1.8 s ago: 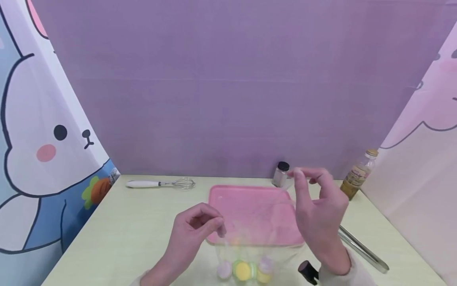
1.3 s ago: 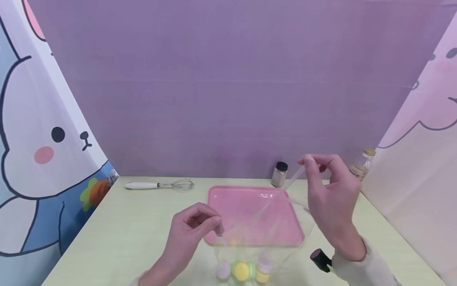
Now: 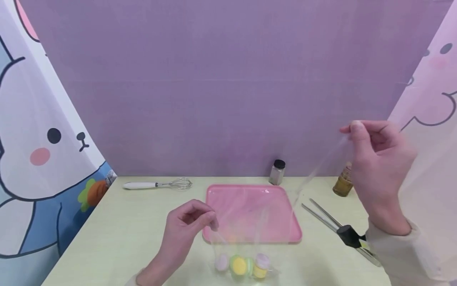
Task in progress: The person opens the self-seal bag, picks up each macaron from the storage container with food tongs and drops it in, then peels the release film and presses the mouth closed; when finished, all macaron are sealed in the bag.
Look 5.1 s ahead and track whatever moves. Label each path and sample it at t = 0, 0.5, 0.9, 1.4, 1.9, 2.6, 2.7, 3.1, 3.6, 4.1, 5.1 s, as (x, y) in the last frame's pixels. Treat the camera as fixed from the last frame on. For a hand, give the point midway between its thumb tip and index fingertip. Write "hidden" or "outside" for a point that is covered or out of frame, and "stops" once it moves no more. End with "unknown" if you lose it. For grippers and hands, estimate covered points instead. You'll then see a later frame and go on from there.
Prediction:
thin translucent release film strip: (313, 174) (345, 166) (374, 190) (341, 233) (325, 251) (326, 255) (326, 255) (329, 260) stops
right hand: (352, 125) (393, 116) (406, 116) (325, 184) (315, 227) (315, 236) (316, 235) (323, 229) (318, 220) (279, 208) (290, 203)

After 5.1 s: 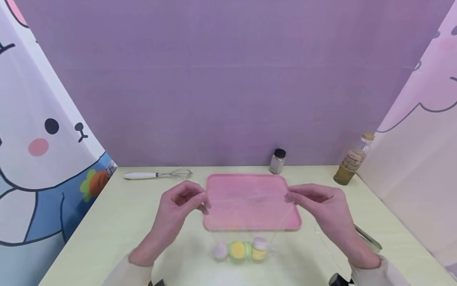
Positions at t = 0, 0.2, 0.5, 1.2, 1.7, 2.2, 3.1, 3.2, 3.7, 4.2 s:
left hand: (204, 197) (205, 196) (204, 198) (204, 198) (209, 202) (208, 197) (210, 201) (209, 201) (204, 202) (220, 203)
right hand: (289, 193) (290, 194) (292, 195) (296, 207) (294, 208) (296, 208) (250, 211) (251, 211) (277, 213) (283, 215)

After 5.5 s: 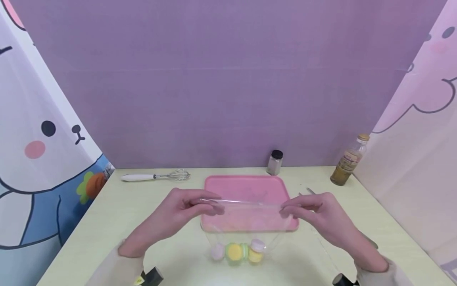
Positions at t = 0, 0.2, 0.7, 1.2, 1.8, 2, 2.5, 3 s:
clear self-seal bag of macarons: (243, 229) (243, 228) (240, 228) (207, 233) (167, 223) (166, 214) (174, 206) (175, 205)
left hand: (215, 205) (212, 202) (206, 214) (168, 220) (135, 193) (140, 183) (150, 182) (144, 181)
right hand: (283, 211) (285, 208) (276, 211) (240, 215) (197, 193) (195, 184) (198, 182) (212, 177)

